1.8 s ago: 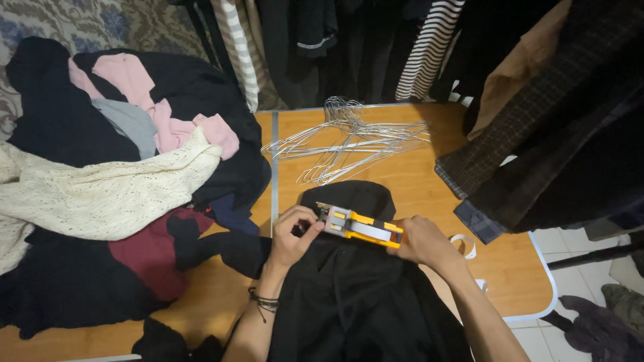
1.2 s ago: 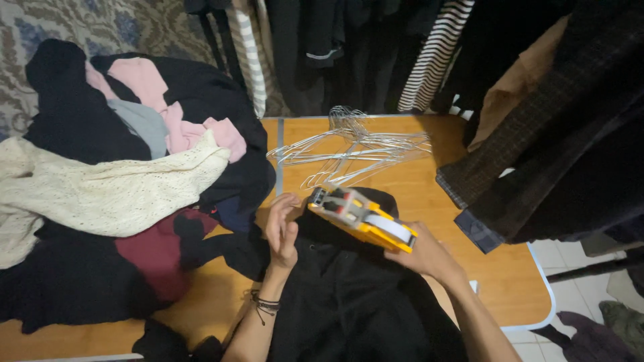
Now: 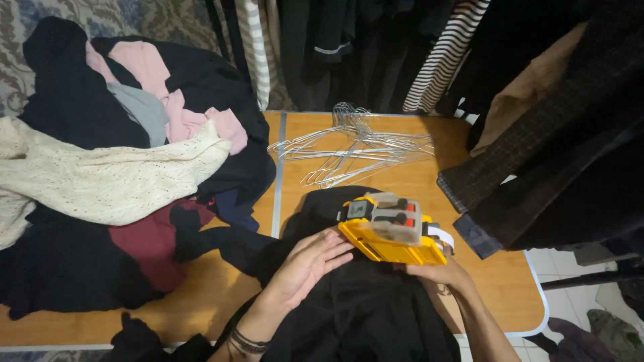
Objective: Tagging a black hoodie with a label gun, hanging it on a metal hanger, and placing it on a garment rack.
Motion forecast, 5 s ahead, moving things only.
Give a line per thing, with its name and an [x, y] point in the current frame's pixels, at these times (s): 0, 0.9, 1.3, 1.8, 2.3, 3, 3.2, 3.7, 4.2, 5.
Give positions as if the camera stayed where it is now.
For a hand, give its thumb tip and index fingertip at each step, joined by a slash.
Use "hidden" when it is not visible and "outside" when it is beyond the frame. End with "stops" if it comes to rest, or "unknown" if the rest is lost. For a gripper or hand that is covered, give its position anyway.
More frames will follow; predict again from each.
yellow label gun: [392, 233] [381, 247] [408, 217] [441, 212] [451, 208] [447, 205] [448, 205] [448, 210] stops
black hoodie: [357, 302] [357, 302] [357, 302] [357, 302] [357, 302] [357, 302] [357, 302] [357, 302] [357, 302] [330, 310]
small white label: hidden hidden [307, 209] [301, 210] [301, 209] [303, 213] [309, 219] [328, 228] [328, 232] [328, 265]
left hand: [327, 233]/[350, 228] [319, 230]/[331, 224] [304, 224]/[310, 208] [294, 226]/[303, 207] [294, 226]/[304, 207] [295, 230]/[304, 210] [299, 235]/[309, 215] [319, 249]/[330, 226] [316, 240]/[314, 216] [315, 268]/[318, 256]
right hand: [407, 268]/[399, 246] [398, 258]/[403, 245] [427, 244]/[434, 229] [449, 250]/[463, 239] [456, 244]/[477, 235] [446, 242]/[473, 233] [452, 240]/[473, 233] [339, 230]/[338, 227] [334, 234]/[333, 237] [334, 264]/[335, 263]

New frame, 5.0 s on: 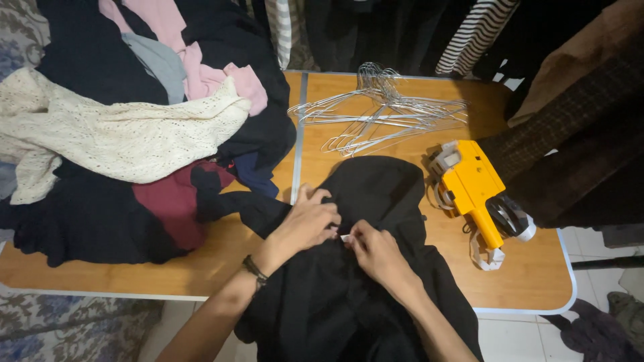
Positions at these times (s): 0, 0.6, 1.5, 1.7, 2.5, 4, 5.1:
black hoodie: [347, 282] [350, 268] [355, 272] [353, 277] [348, 271] [326, 181] [322, 226]
small white label: [346, 238] [351, 201] hidden hidden hidden hidden hidden
left hand: [332, 241]/[335, 229] [336, 188]/[333, 182] [350, 213]/[339, 190] [346, 211]/[341, 189] [288, 273]/[272, 259] [267, 163]/[254, 144] [231, 187]/[226, 180]
right hand: [352, 237]/[352, 237] [359, 203]/[361, 202] [353, 210]/[367, 198] [351, 212]/[363, 205] [394, 170]/[403, 161] [379, 127]/[389, 118] [402, 151]/[403, 134]

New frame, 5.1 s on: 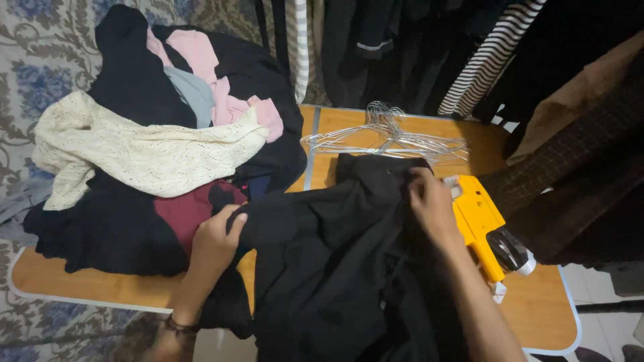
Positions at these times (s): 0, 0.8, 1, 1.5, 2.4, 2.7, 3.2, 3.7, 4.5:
yellow label gun: [478, 217] [478, 217] [478, 217] [478, 217] [478, 217] [478, 217] [477, 210] [478, 219] [549, 210]
black hoodie: [337, 261] [341, 268] [343, 266] [361, 261] [367, 273] [364, 268] [383, 263] stops
left hand: [245, 215]/[240, 209] [248, 236]/[244, 225] [252, 230]/[258, 218] [314, 124]/[324, 119] [296, 224]/[294, 211] [320, 228]/[302, 208] [329, 257]/[302, 213] [330, 269]/[302, 214] [311, 247]/[294, 212]
right hand: [409, 190]/[411, 174] [380, 164]/[385, 158] [382, 153]/[388, 147] [322, 214]/[316, 204] [344, 209]/[337, 207] [351, 210]/[348, 203] [467, 231]/[480, 212] [458, 250]/[500, 232] [517, 254]/[516, 248]

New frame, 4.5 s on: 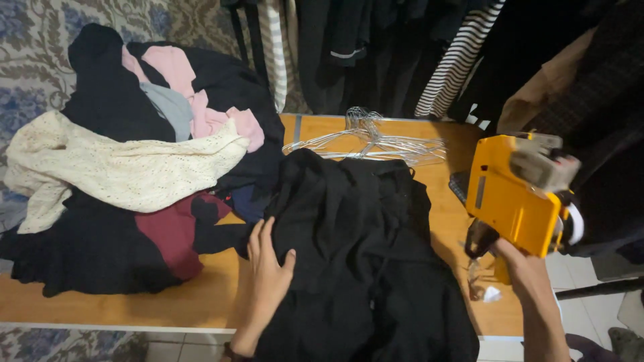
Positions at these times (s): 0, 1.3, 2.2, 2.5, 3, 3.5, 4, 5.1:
yellow label gun: [518, 196] [413, 249] [462, 200] [464, 200] [466, 204] [461, 200] [458, 196] [461, 203]
small white label: hidden [360, 212] [297, 221] [285, 230] [275, 234] [269, 232] [271, 229] [302, 226]
left hand: [294, 251]/[275, 218] [360, 245]/[361, 214] [307, 248]/[298, 218] [291, 253]/[285, 227] [281, 258]/[275, 233] [274, 255]/[269, 230] [275, 252]/[270, 228] [309, 261]/[298, 223]
right hand: [496, 242]/[496, 237] [409, 293]/[392, 268] [458, 238]/[468, 227] [463, 234]/[482, 229] [462, 236]/[489, 230] [458, 232]/[483, 228] [452, 228]/[482, 223] [314, 231]/[312, 233]

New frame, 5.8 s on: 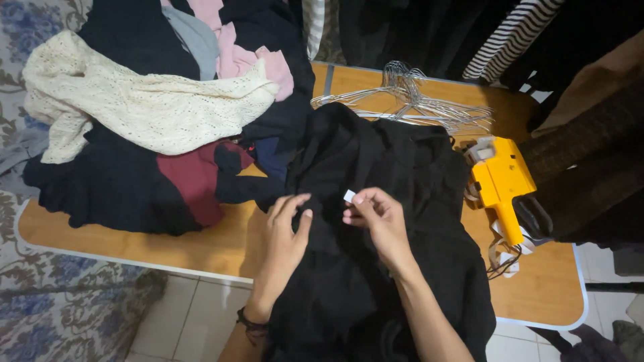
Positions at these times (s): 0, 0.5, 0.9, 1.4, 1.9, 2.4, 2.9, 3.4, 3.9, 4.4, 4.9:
black hoodie: [372, 236] [379, 241] [379, 239] [383, 235] [386, 221] [385, 219] [400, 192] [392, 181] [373, 178] [351, 194] [381, 191]
small white label: [349, 196] [331, 223] [322, 231] [322, 229] [321, 238] [325, 231] [325, 231] [325, 231] [325, 231] hidden hidden
bunch of metal wire hangers: [408, 105] [408, 105] [408, 105] [408, 105] [408, 105] [408, 105] [408, 105] [411, 99] [406, 99] [404, 99] [416, 94]
left hand: [313, 214]/[310, 195] [318, 222]/[308, 212] [308, 216]/[305, 216] [321, 229]/[302, 205] [321, 236]/[300, 212] [303, 228]/[287, 206] [359, 143]/[344, 118] [365, 127]/[360, 123] [261, 175]/[257, 169] [204, 221]/[205, 214] [357, 137]/[354, 102]
right hand: [358, 197]/[352, 201] [339, 223]/[334, 227] [329, 233]/[328, 233] [329, 230]/[337, 219] [327, 237]/[331, 211] [335, 248]/[362, 207] [450, 107]/[452, 104] [435, 103]/[443, 103] [436, 106]/[435, 102] [429, 114]/[432, 105] [437, 133]/[451, 129]

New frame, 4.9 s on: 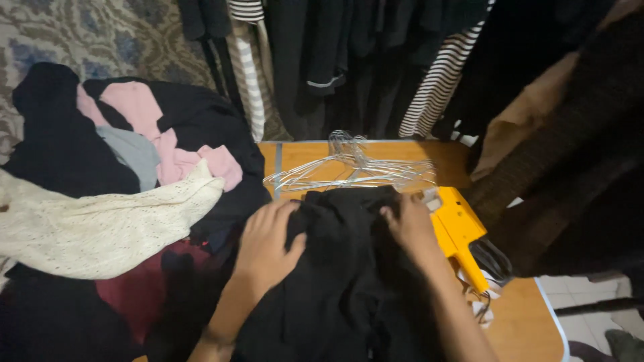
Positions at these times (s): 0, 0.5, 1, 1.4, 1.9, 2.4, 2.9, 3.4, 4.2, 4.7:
black hoodie: [337, 282] [339, 310] [337, 341] [333, 341] [335, 332] [331, 324] stops
left hand: [300, 237]/[291, 205] [327, 285]/[325, 270] outside/[295, 359] [324, 286]/[287, 255] [308, 294]/[293, 277] [307, 290]/[293, 273] stops
right hand: [384, 208]/[397, 201] [382, 243]/[401, 230] [377, 307]/[394, 282] [363, 297]/[362, 275] [373, 202]/[373, 197] [359, 193]/[361, 190] [358, 186]/[359, 185] [358, 184]/[360, 181] [346, 197]/[347, 193] [328, 203]/[328, 196]

